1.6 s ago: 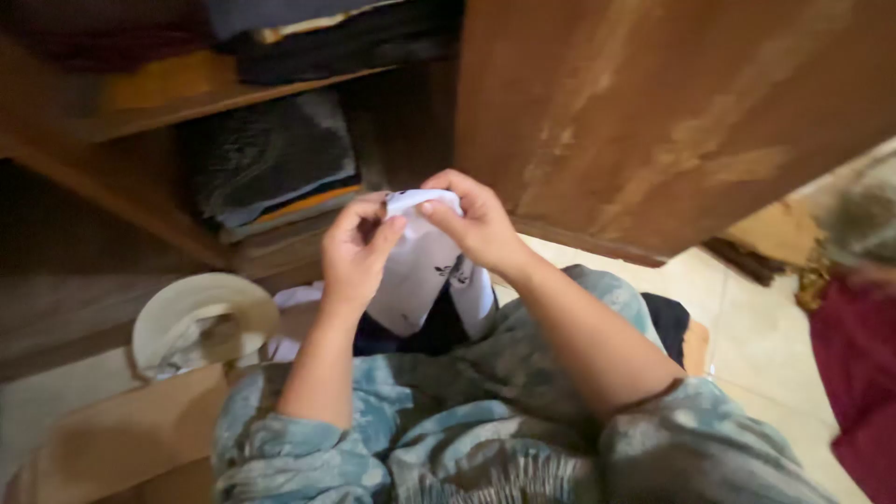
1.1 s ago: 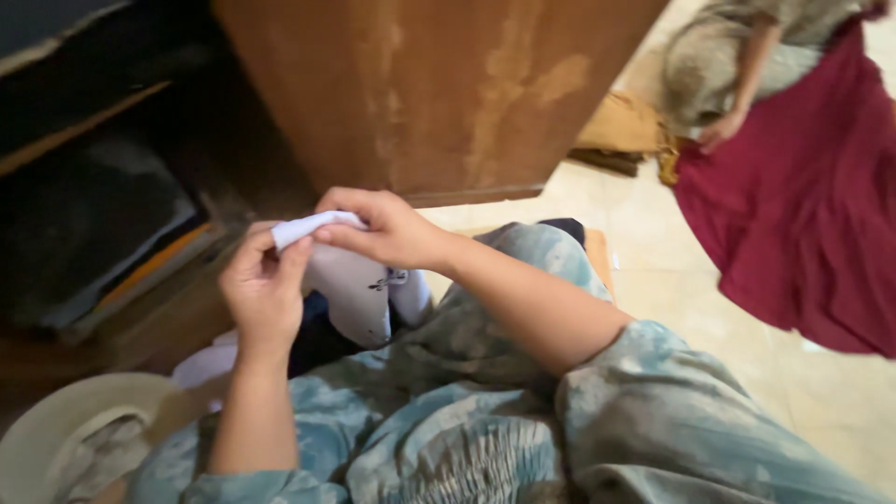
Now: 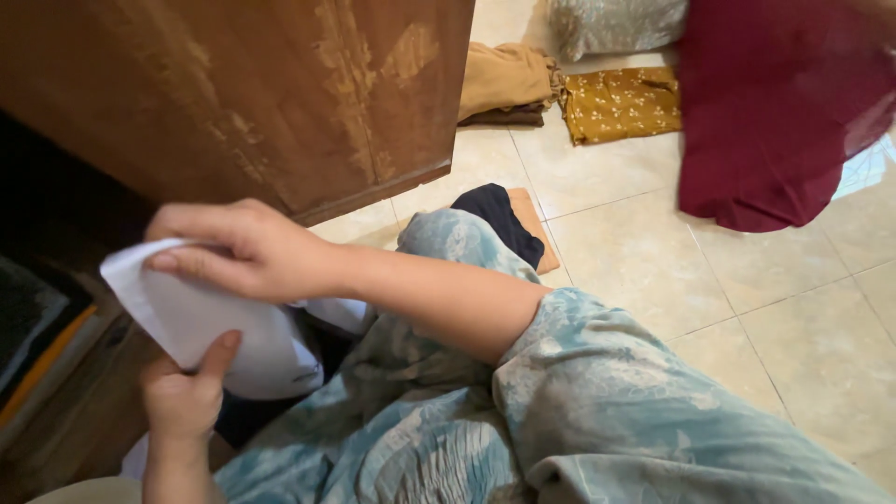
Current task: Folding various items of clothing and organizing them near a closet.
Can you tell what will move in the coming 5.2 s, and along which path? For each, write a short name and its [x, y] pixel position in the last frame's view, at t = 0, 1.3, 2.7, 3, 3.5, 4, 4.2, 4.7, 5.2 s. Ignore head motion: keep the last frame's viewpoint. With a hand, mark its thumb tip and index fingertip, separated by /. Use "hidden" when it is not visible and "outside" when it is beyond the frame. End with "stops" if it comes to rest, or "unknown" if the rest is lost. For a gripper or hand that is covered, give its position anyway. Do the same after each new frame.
white cloth with black motifs: [224, 325] [151, 336] [217, 390] [220, 394] [163, 339] [122, 337] [130, 374] [123, 370] outside
left hand: [229, 338]/[217, 321] outside [141, 365]/[165, 358] [149, 367]/[178, 360] [141, 363]/[151, 351] [26, 375]/[40, 355] outside outside outside
right hand: [166, 266]/[164, 263] [255, 55]/[270, 81] [187, 356]/[205, 346] [178, 380]/[190, 368] [182, 404]/[139, 394] [226, 443]/[212, 421] [234, 296]/[245, 299] [167, 266]/[153, 253] [102, 230]/[95, 219]

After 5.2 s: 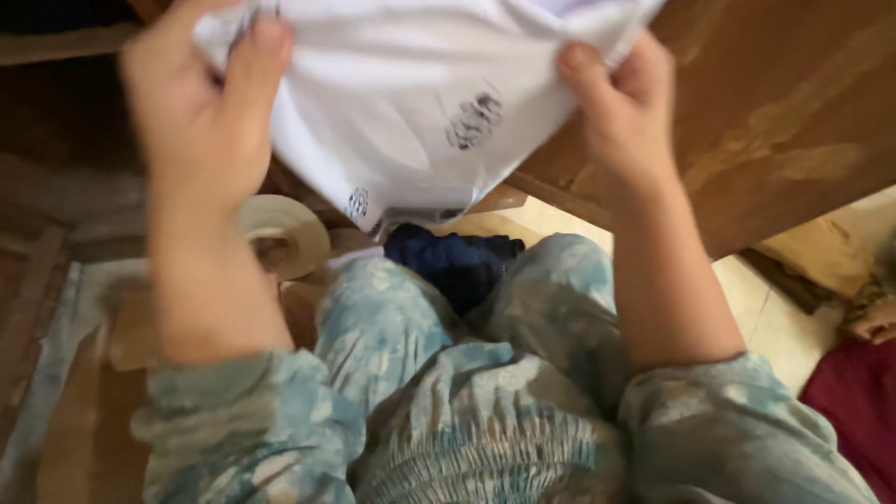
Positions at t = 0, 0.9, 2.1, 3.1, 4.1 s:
white cloth with black motifs: [420, 98] [417, 315] [371, 130] [392, 339] [368, 350]
left hand: [277, 26]/[280, 35] [337, 321]/[361, 303] [237, 57]/[249, 65] [330, 384]/[335, 380] [274, 310]/[274, 294]
right hand: [570, 51]/[566, 42] [503, 281]/[464, 286] [458, 63]/[442, 54] [480, 353]/[473, 361] [409, 272]/[412, 250]

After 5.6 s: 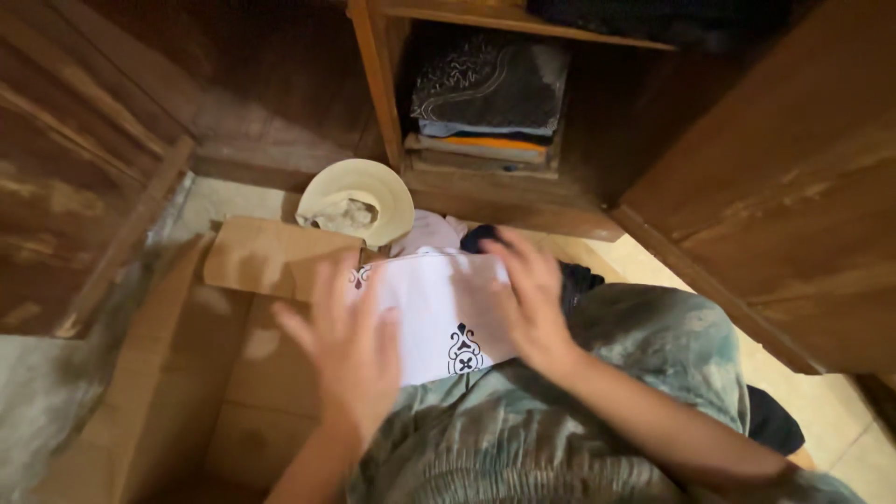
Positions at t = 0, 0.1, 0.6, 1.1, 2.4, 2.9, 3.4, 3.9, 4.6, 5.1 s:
white cloth with black motifs: [437, 315] [437, 320] [432, 320] [423, 321] [494, 281] [601, 172] [618, 90] [595, 117] stops
left hand: [383, 309]/[358, 266] [426, 306]/[418, 259] [389, 299]/[374, 267] [357, 324]/[357, 331] [407, 247]/[404, 214] [540, 247]/[537, 218] [545, 217]/[543, 195] [545, 220]/[542, 197] [571, 172]/[572, 131] [604, 243]/[617, 211]
right hand: [496, 283]/[492, 247] [448, 302]/[441, 257] [474, 282]/[465, 261] [484, 266]/[455, 279] [554, 296]/[538, 271] [597, 206]/[614, 179] [628, 143]/[630, 140] [600, 173]/[596, 176] [569, 142]/[553, 129] [564, 195]/[529, 200]

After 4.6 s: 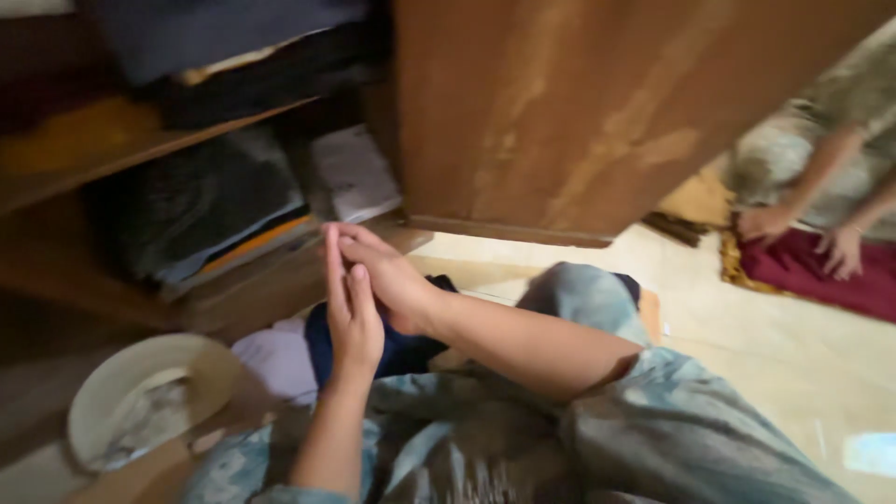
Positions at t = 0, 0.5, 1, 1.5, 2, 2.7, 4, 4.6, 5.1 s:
left hand: [360, 266]/[339, 230] [432, 298]/[426, 262] [451, 327]/[411, 255] [454, 329]/[412, 256] [453, 328]/[413, 257] [449, 328]/[419, 270] [334, 423]/[272, 389] [279, 486]/[252, 475] [370, 428]/[353, 432]
right hand: [344, 239]/[326, 231] [373, 282]/[349, 301] [366, 301]/[350, 312] [372, 303]/[356, 312] [372, 302]/[355, 312] [369, 302]/[353, 276] [337, 379]/[307, 361] [333, 482]/[297, 480] [349, 472]/[310, 463]

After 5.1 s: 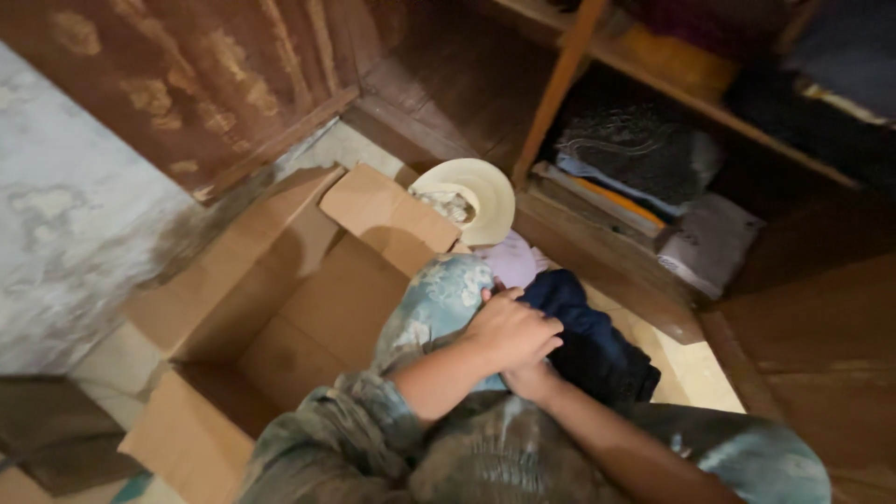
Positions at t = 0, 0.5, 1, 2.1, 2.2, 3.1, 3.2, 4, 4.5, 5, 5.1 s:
left hand: [552, 352]/[540, 339] [553, 347]/[546, 335] [559, 338]/[570, 314] [543, 348]/[547, 327] [544, 347]/[548, 325] [543, 325]/[561, 308] [547, 330]/[565, 305] [561, 328]/[583, 301] [549, 289]/[567, 271] [608, 367]/[633, 347] [617, 376]/[643, 353]
right hand: [491, 347]/[488, 313] [483, 340]/[485, 302] [496, 331]/[495, 311] [502, 365]/[497, 354] [501, 363]/[494, 351] [508, 373]/[504, 354] [510, 370]/[503, 352] [511, 369]/[514, 372] [648, 347]/[637, 344] [834, 446]/outside [831, 436]/outside

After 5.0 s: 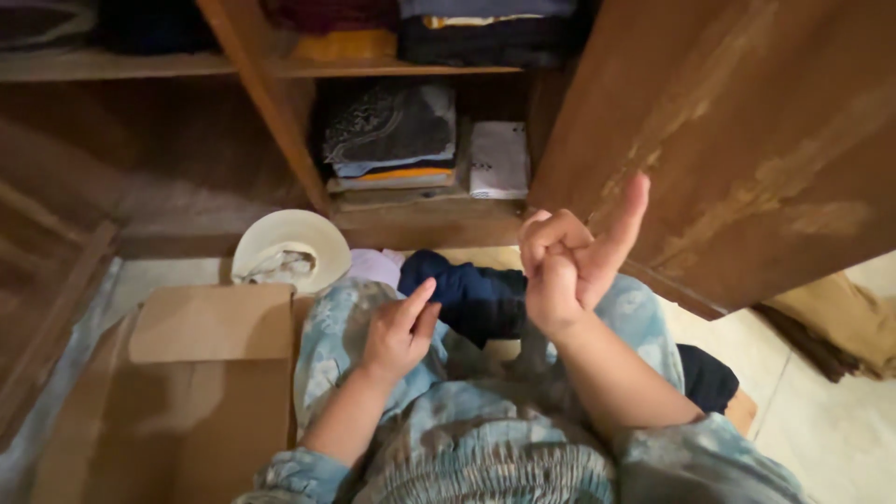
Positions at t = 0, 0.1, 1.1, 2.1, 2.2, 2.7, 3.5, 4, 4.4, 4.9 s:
navy and black clothes bundle: [469, 297] [469, 297] [469, 297] [469, 297] [469, 297] [469, 297] [459, 282] [470, 281] [476, 280] [464, 280]
open cardboard box: [175, 413] [175, 413] [175, 413] outside [117, 502] [130, 444] stops
left hand: [438, 308]/[433, 282] [444, 310]/[437, 282] [346, 295]/[316, 268] [235, 431]/[187, 418] [199, 402]/[157, 381] [296, 245]/[271, 214] [308, 268]/[300, 253] [333, 263]/[326, 247] [348, 274]/[344, 260] [462, 347]/[465, 316]
right hand: [553, 250]/[647, 192] [549, 244]/[647, 188] [437, 265]/[441, 211] [362, 370]/[342, 366] [366, 369]/[345, 365] [427, 405]/[419, 401] [485, 294]/[496, 284] [511, 283]/[512, 278] [513, 296]/[564, 276] [530, 303]/[539, 302]

